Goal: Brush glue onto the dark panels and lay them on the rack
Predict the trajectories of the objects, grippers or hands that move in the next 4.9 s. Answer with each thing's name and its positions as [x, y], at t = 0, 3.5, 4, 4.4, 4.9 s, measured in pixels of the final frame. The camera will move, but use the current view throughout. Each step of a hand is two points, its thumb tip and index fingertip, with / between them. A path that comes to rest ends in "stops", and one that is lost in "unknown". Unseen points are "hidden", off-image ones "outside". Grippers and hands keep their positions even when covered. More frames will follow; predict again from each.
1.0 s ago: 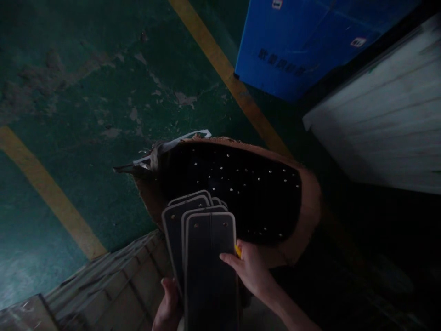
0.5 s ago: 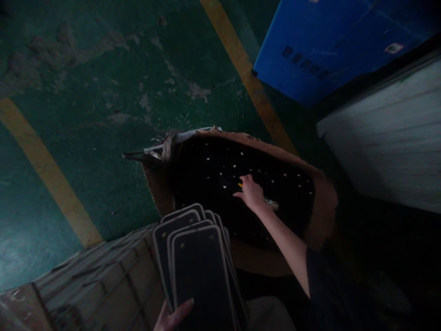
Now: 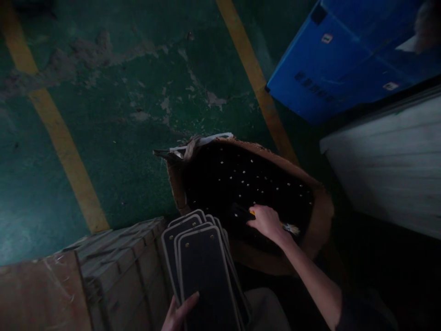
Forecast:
yellow-handled glue brush: [284, 226] hidden outside outside outside
stack of dark panels: [202, 273] outside outside stops

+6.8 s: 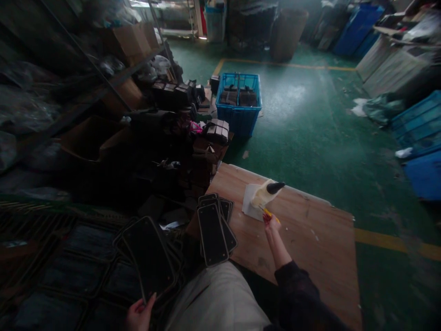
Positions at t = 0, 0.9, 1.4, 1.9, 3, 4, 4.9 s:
yellow-handled glue brush: [269, 214] [257, 208] [186, 231] [118, 238] [138, 287] [125, 290] [114, 265]
left hand: [154, 291]/[146, 300] [151, 294]/[144, 298] [143, 293]/[138, 305] [135, 302]/[137, 306] [140, 298]/[138, 304] [139, 303]/[137, 305] [137, 305]/[137, 304]
right hand: [272, 211]/[269, 212] [257, 210]/[254, 207] [188, 238]/[187, 231] [125, 245]/[119, 243] [143, 292]/[141, 291] [130, 295]/[128, 294] [121, 268]/[117, 265]

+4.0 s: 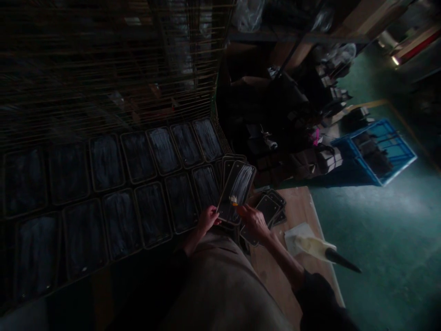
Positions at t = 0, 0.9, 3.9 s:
yellow-handled glue brush: [236, 204] [237, 182] [290, 217]
dark rectangular panel: [236, 192] [237, 192] [241, 168]
left hand: [222, 213]/[217, 211] [220, 212]/[218, 211] [244, 196]/[242, 178]
right hand: [241, 212]/[235, 208] [241, 189]/[237, 183] [278, 235]/[278, 219]

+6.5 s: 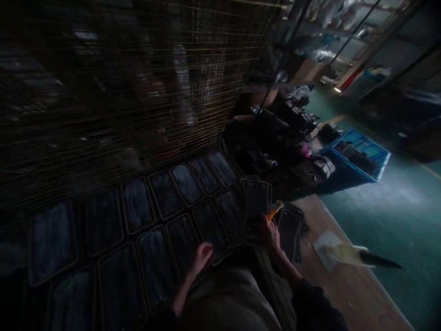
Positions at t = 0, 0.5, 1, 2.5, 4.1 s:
yellow-handled glue brush: [274, 211] [282, 198] [276, 188] [266, 204] [260, 187]
left hand: [215, 242]/[211, 245] [249, 230]/[246, 231] [252, 228]/[247, 231] stops
right hand: [262, 226]/[261, 218] [284, 208]/[277, 201] [277, 196]/[275, 192] [271, 210]/[266, 209] [262, 195]/[260, 193]

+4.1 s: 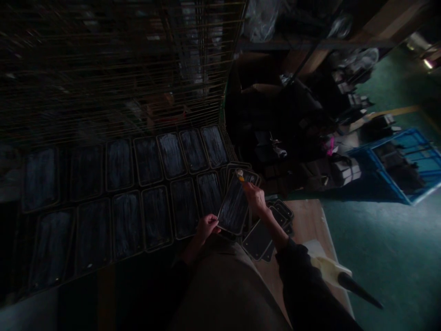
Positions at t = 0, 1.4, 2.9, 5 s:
yellow-handled glue brush: [242, 179] [249, 210] hidden [254, 196]
dark rectangular panel: [238, 201] [238, 201] [241, 190] [82, 172]
left hand: [221, 221]/[217, 220] [222, 224]/[220, 223] [223, 208]/[226, 197] [111, 205]/[108, 207]
right hand: [240, 189]/[240, 186] [251, 219]/[247, 215] unknown

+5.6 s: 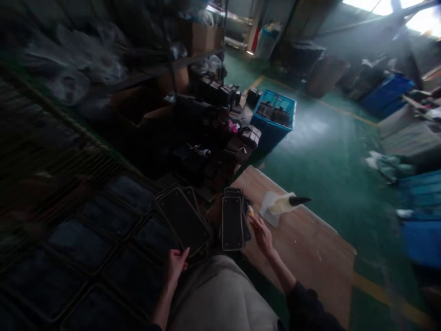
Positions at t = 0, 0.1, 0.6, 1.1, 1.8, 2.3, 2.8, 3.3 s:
yellow-handled glue brush: [252, 213] [281, 223] [286, 212] [282, 212] [287, 212] [289, 222] [289, 225] [232, 202]
right hand: [253, 224]/[250, 216] [278, 222]/[276, 219] [284, 210]/[282, 210] [279, 212]/[278, 211] [291, 209]/[288, 211] [293, 216]/[289, 216] [292, 218]/[288, 219] [241, 201]/[238, 201]

